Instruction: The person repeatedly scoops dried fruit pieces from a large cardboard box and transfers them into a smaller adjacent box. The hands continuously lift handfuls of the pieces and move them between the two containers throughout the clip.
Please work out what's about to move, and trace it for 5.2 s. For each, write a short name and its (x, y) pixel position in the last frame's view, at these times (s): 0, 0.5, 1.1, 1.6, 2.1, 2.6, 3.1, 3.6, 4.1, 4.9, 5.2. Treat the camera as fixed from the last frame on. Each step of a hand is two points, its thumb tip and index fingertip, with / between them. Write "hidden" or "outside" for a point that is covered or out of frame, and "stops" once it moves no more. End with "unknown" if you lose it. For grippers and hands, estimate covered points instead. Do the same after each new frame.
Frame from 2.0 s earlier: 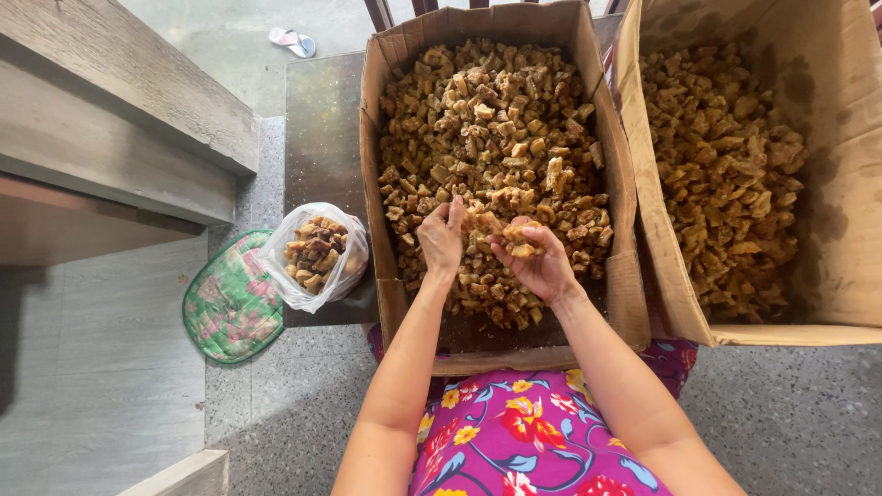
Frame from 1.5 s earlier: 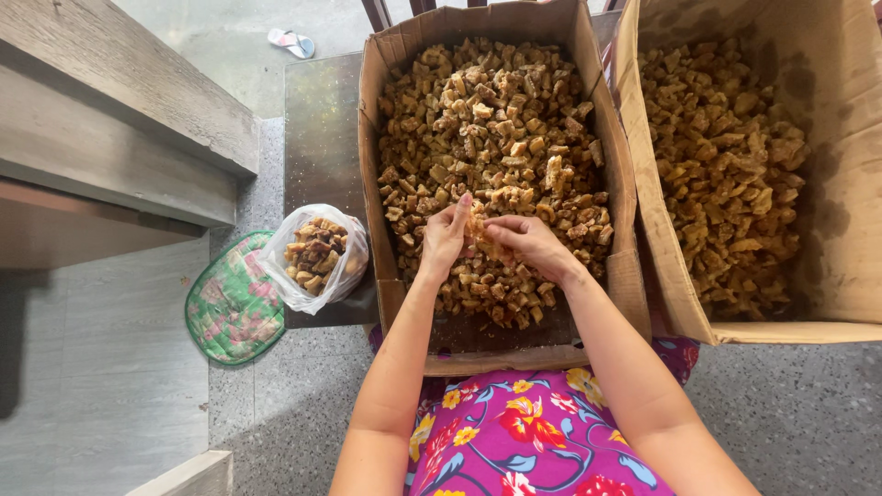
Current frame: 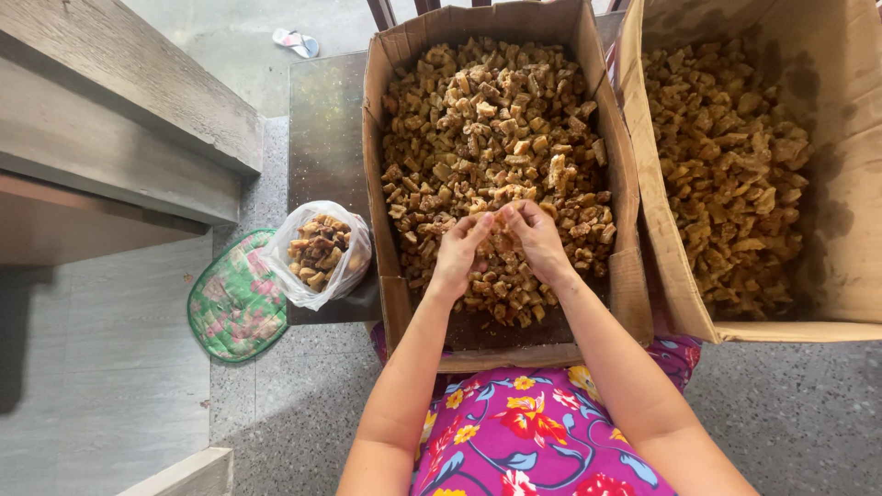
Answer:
handful of dried fruit pieces: (499, 229) (507, 234) (522, 208) (513, 215) (506, 218) (498, 215) (509, 225) (695, 178) hidden hidden hidden
clump of dried fruit pieces: hidden hidden hidden hidden hidden hidden hidden (487, 205) (509, 208) (495, 218) (495, 219)
left hand: (486, 216)/(491, 219) (462, 203)/(481, 211) (451, 194)/(468, 203) (506, 221)/(500, 205) (477, 207)/(486, 205) (482, 189)/(490, 194) (495, 213)/(479, 186) (471, 207)/(475, 187) (500, 220)/(505, 191) (474, 204)/(503, 208) (476, 202)/(495, 207)
right hand: (509, 207)/(501, 213) (519, 213)/(509, 218) (555, 176)/(518, 189) (544, 190)/(506, 202) (531, 204)/(507, 198) (549, 196)/(507, 203) (535, 197)/(506, 192) (760, 139)/(709, 151) (519, 216)/(520, 185) (551, 201)/(538, 196) (517, 211)/(513, 196)

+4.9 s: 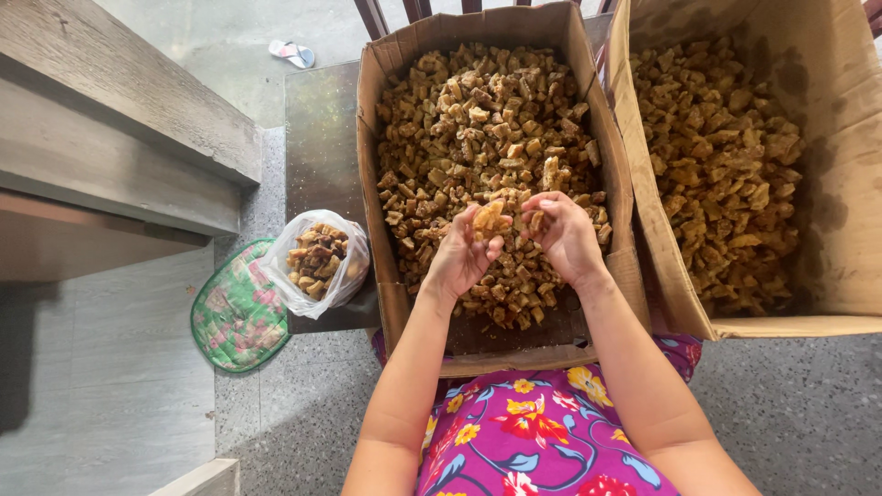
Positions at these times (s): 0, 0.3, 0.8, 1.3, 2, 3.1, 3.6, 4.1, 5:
clump of dried fruit pieces: (491, 219) (491, 220) (496, 216) (495, 218) (500, 220) (501, 228) (489, 214) (497, 220) (507, 235)
left hand: (469, 206)/(499, 209) (471, 203)/(491, 208) (485, 209)/(485, 203) (470, 200)/(493, 203) (479, 210)/(493, 203) (477, 221)/(489, 218) (486, 237)/(485, 202) (486, 229)/(489, 205) (478, 219)/(481, 206)
right hand: (547, 201)/(533, 196) (512, 211)/(508, 197) (508, 220)/(505, 211) (549, 203)/(534, 223) (515, 215)/(516, 207) (520, 202)/(503, 213) (507, 215)/(500, 206) (513, 208)/(499, 217) (528, 213)/(510, 213)

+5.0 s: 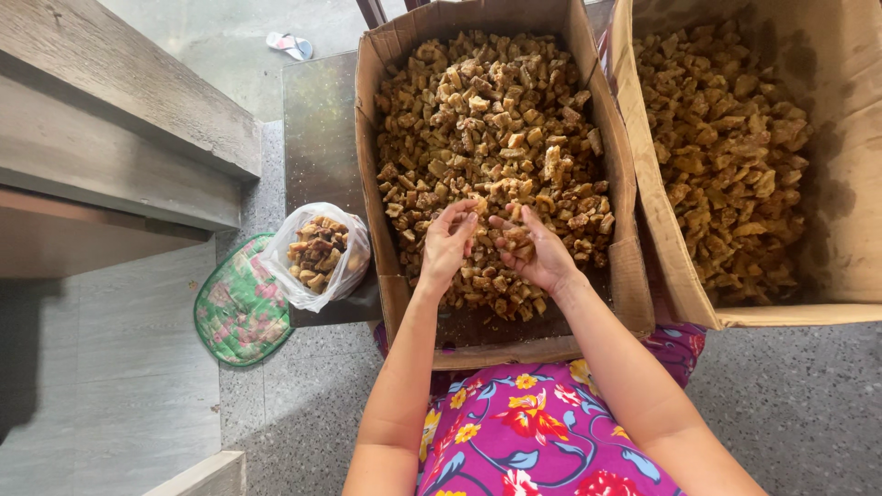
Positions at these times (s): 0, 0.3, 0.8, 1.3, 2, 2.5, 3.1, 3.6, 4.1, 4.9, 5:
clump of dried fruit pieces: (507, 231) (523, 233) (791, 85) hidden hidden hidden hidden hidden hidden hidden hidden
elongated clump of dried fruit pieces: (553, 163) (553, 163) (553, 163) (554, 151) (515, 196) (508, 209) (498, 215) (496, 217) (511, 231) (625, 217) (724, 178)
left hand: (477, 216)/(480, 202) (520, 243)/(531, 225) (472, 232)/(474, 220) (481, 237)/(483, 224) (517, 219)/(500, 182) (495, 212)/(500, 197) (488, 213)/(490, 205) (483, 210)/(493, 210) (491, 217)/(496, 220) (491, 205)/(492, 185) (499, 202)/(502, 176)
right hand: (528, 209)/(510, 209) (537, 209)/(508, 218) (847, 40)/(848, 19) (546, 162)/(554, 126) (538, 209)/(543, 177) (529, 208)/(513, 204) (493, 232)/(504, 203) (515, 226)/(503, 206) (528, 207)/(504, 206) (639, 179)/(628, 187) (778, 146)/(751, 152)

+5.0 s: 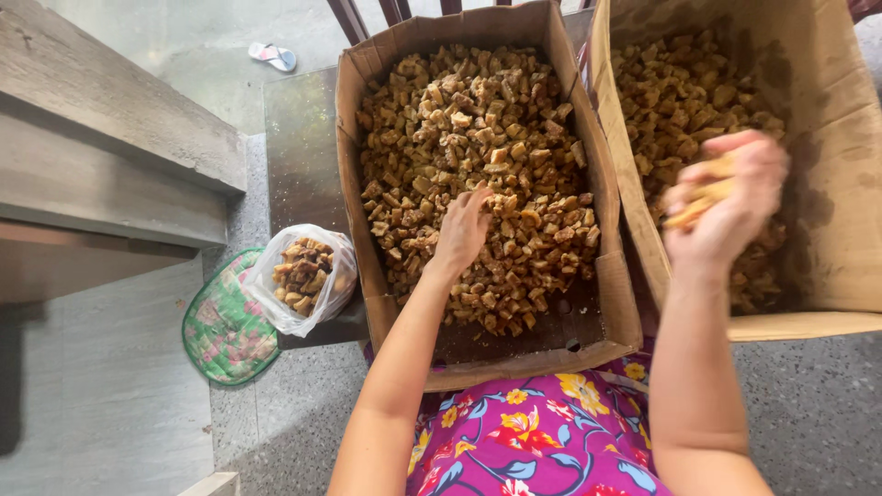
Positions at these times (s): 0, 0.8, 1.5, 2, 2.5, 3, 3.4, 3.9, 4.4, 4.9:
clump of dried fruit pieces: (498, 203) (497, 219) (497, 227) (489, 232) (511, 236) (493, 239) (489, 238) (497, 240) (508, 243) (499, 245)
left hand: (487, 214)/(489, 189) (475, 215)/(493, 215) (468, 218)/(485, 219) (475, 225)/(486, 225) (466, 226)/(492, 219) (488, 247)/(488, 209) (486, 239)/(482, 214) (454, 224)/(467, 211) (459, 226)/(471, 219) (485, 228)/(490, 229)
right hand: (755, 156)/(730, 163) (535, 201)/(525, 186) (530, 219)/(513, 211) (492, 235)/(488, 221) (540, 216)/(523, 215) (503, 231)/(491, 224) (500, 229)/(490, 227) (512, 236)/(493, 224) (518, 227)/(501, 225) (507, 228)/(495, 244)

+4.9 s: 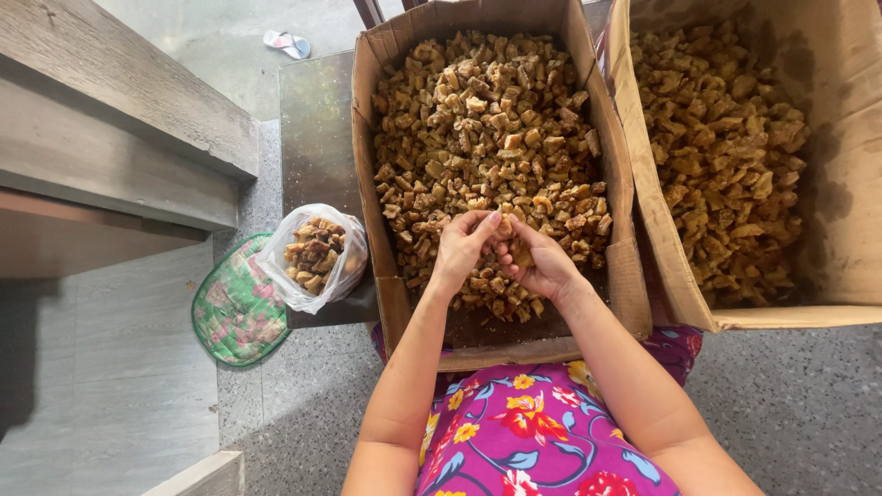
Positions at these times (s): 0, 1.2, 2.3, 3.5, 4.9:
clump of dried fruit pieces: (509, 234) (511, 244) (533, 253) (756, 148) hidden
left hand: (494, 217)/(499, 218) (500, 232)/(504, 212) (460, 232)/(455, 214) (454, 262)/(454, 239) (473, 81)/(461, 54)
right hand: (516, 218)/(504, 233) (510, 228)/(503, 222) (526, 221)/(518, 227) (781, 126)/(772, 123) (510, 164)/(521, 127)

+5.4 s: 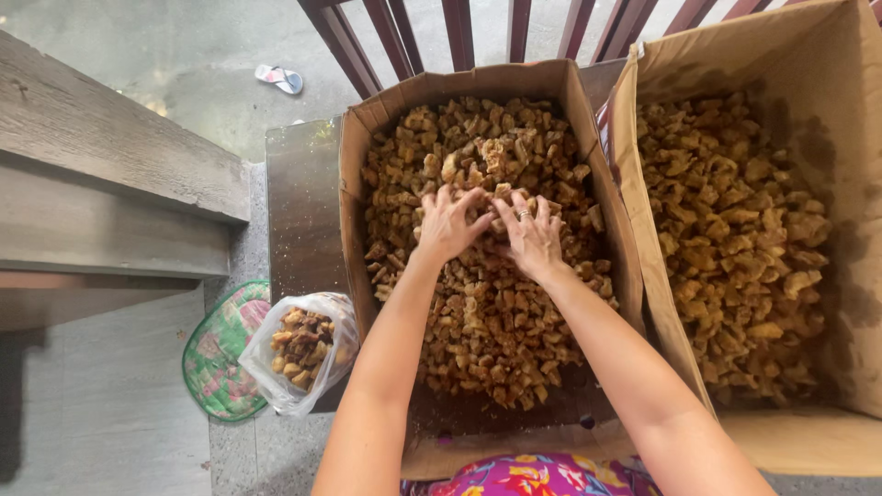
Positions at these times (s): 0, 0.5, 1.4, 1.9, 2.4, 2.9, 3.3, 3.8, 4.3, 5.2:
handful of dried fruit pieces: (493, 209) (525, 257) (512, 317) (513, 326) (499, 320) (500, 317) (526, 335) (527, 329) (514, 326) (515, 334)
left hand: (491, 216)/(477, 187) (459, 250)/(453, 232) (489, 298)/(489, 292) (505, 321)/(505, 300) (495, 312)/(487, 304) (489, 305)/(492, 300) (476, 302)/(476, 286) (507, 349)/(497, 326) (472, 314)/(483, 292) (512, 314)/(520, 294)
right hand: (509, 251)/(501, 196) (516, 271)/(532, 231) (541, 293)/(513, 287) (531, 285)/(501, 302) (504, 317)/(500, 301) (506, 312)/(498, 307) (542, 301)/(521, 299) (584, 297)/(526, 291) (559, 299)/(521, 294) (528, 307)/(500, 300)

